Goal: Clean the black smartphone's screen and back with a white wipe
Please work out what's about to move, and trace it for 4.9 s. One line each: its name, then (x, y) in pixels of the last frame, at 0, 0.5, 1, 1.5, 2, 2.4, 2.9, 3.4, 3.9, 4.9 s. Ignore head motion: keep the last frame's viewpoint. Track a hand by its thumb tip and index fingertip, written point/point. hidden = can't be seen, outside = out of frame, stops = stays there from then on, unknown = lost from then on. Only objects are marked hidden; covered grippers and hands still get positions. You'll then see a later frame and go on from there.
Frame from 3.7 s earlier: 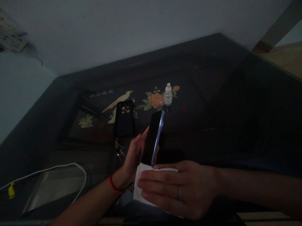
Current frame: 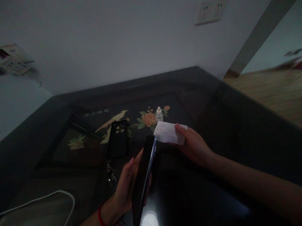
white wipe: (169, 132) (172, 133) (174, 134) (173, 135) (174, 137) (164, 153) (171, 129) (166, 150) (171, 154) (171, 159)
left hand: (135, 157)/(148, 148) (136, 157)/(148, 147) (135, 157)/(147, 148) (135, 157)/(147, 149) (137, 157)/(149, 149) (138, 158)/(151, 152) (137, 157)/(151, 150) (139, 159)/(151, 152) stops
right hand: (173, 124)/(170, 129) (170, 128)/(169, 130) (168, 135)/(171, 129) (168, 137)/(169, 131) (169, 136)/(172, 135) (168, 153)/(155, 149) (173, 134)/(162, 127) (169, 152)/(155, 141) (170, 154)/(160, 150) (165, 159)/(161, 159)

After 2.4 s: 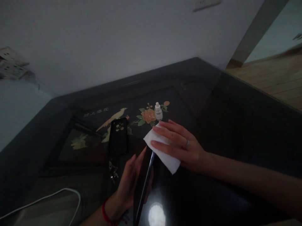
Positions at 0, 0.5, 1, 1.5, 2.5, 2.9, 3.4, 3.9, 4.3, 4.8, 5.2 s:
dark blue-black smartphone: (144, 178) (142, 174) (143, 179) (145, 178) (146, 177) (145, 178) (145, 179) (146, 179) (146, 181) (150, 194) (155, 176)
white wipe: (163, 149) (170, 125) (165, 147) (170, 150) (170, 155) (170, 159) (178, 143) (173, 153) (174, 153) (163, 157) (161, 143)
left hand: (138, 155)/(151, 149) (137, 154)/(151, 147) (139, 156)/(151, 149) (138, 155)/(152, 150) (140, 154)/(153, 149) (140, 155)/(154, 147) (139, 156)/(153, 148) (139, 155)/(154, 148) (138, 155)/(153, 148) (138, 181)/(168, 177) (143, 160)/(148, 146)
right hand: (167, 150)/(153, 145) (172, 130)/(160, 123) (168, 148)/(153, 138) (169, 150)/(159, 147) (164, 155)/(160, 156) (164, 156)/(159, 157) (174, 139)/(167, 140) (168, 149)/(161, 150) (169, 149)/(161, 148) (164, 150)/(153, 148) (166, 142)/(150, 137)

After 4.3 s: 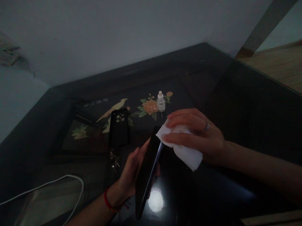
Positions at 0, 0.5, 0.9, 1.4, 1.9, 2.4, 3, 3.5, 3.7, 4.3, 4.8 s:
dark blue-black smartphone: (148, 171) (152, 184) (157, 167) (149, 159) (152, 164) (151, 158) (153, 153) (156, 156) (150, 152) stops
white wipe: (180, 144) (167, 148) (164, 134) (172, 126) (161, 142) (165, 139) (151, 166) (148, 161) (153, 165) (149, 160) (154, 183)
left hand: (139, 146)/(155, 139) (140, 172)/(171, 168) (144, 151)/(150, 137) (132, 143)/(143, 132) (136, 144)/(147, 136) (132, 143)/(144, 132) (130, 141)/(143, 132) (132, 142)/(147, 135) (124, 141)/(139, 132) (130, 141)/(141, 132) (126, 140)/(144, 131)
right hand: (174, 140)/(165, 139) (167, 141)/(155, 139) (170, 133)/(152, 128) (175, 129)/(159, 120) (166, 149)/(152, 141) (169, 151)/(155, 140) (158, 176)/(140, 166) (154, 170)/(138, 156) (158, 178)/(144, 159) (153, 174)/(142, 154) (163, 199)/(143, 180)

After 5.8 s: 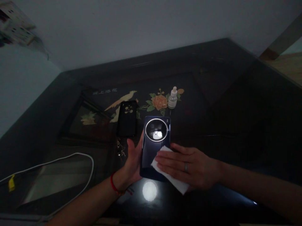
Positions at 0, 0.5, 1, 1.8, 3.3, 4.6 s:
dark blue-black smartphone: (155, 147) (154, 151) (157, 149) (159, 147) (160, 156) (155, 157)
white wipe: (170, 169) (175, 153) (169, 166) (156, 149) (169, 129) (173, 138)
left hand: (131, 137)/(151, 126) (130, 133)/(150, 125) (134, 133)/(153, 126) (139, 133)/(160, 129) (144, 137)/(162, 134) (137, 135)/(161, 133)
right hand: (179, 191)/(159, 165) (185, 171)/(166, 148) (179, 178)/(159, 163) (160, 161)/(148, 142) (173, 140)/(159, 125) (175, 153)/(165, 130)

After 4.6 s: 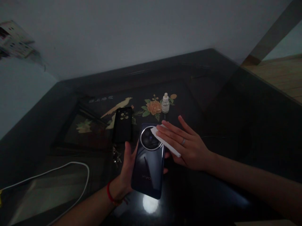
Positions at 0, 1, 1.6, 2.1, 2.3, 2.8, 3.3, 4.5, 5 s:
dark blue-black smartphone: (149, 161) (155, 177) (147, 172) (146, 166) (146, 164) (147, 160) (148, 155) (150, 159) (148, 155)
white wipe: (166, 141) (164, 129) (170, 143) (164, 163) (164, 150) (158, 177) (195, 113) (172, 152) (164, 185)
left hand: (132, 140)/(154, 137) (139, 140)/(163, 134) (135, 138)/(155, 133) (135, 138)/(153, 132) (134, 137)/(152, 131) (135, 136)/(150, 130) (132, 135)/(144, 127) (136, 139)/(144, 128) (135, 138)/(146, 129)
right hand: (168, 156)/(157, 134) (170, 129)/(167, 144) (176, 154)/(162, 134) (171, 163)/(154, 156) (170, 158)/(155, 147) (168, 175)/(148, 168) (198, 119)/(186, 107) (179, 157)/(161, 148) (174, 191)/(155, 177)

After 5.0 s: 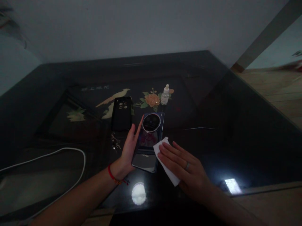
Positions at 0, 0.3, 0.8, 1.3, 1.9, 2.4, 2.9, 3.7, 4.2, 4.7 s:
dark blue-black smartphone: (148, 141) (148, 142) (149, 139) (150, 143) (152, 142) (152, 143) (151, 142) (138, 129) (145, 112) (154, 118)
white wipe: (167, 161) (165, 180) (197, 153) (197, 151) (186, 148) (186, 150) (204, 126) (178, 118) (185, 116) (185, 116)
left hand: (137, 125)/(146, 118) (136, 125)/(144, 118) (134, 124)/(141, 116) (135, 127)/(154, 123) (138, 126)/(155, 123) (138, 127)/(154, 123) (137, 126)/(155, 125) (127, 112)/(140, 112) (149, 109)/(127, 93) (119, 105)/(115, 100)
right hand: (174, 167)/(160, 155) (171, 188)/(157, 173) (197, 152)/(194, 153) (191, 153)/(197, 156) (185, 150)/(185, 144) (184, 150)/(186, 145) (201, 128)/(200, 122) (175, 121)/(169, 113) (154, 133)/(157, 115) (164, 130)/(160, 117)

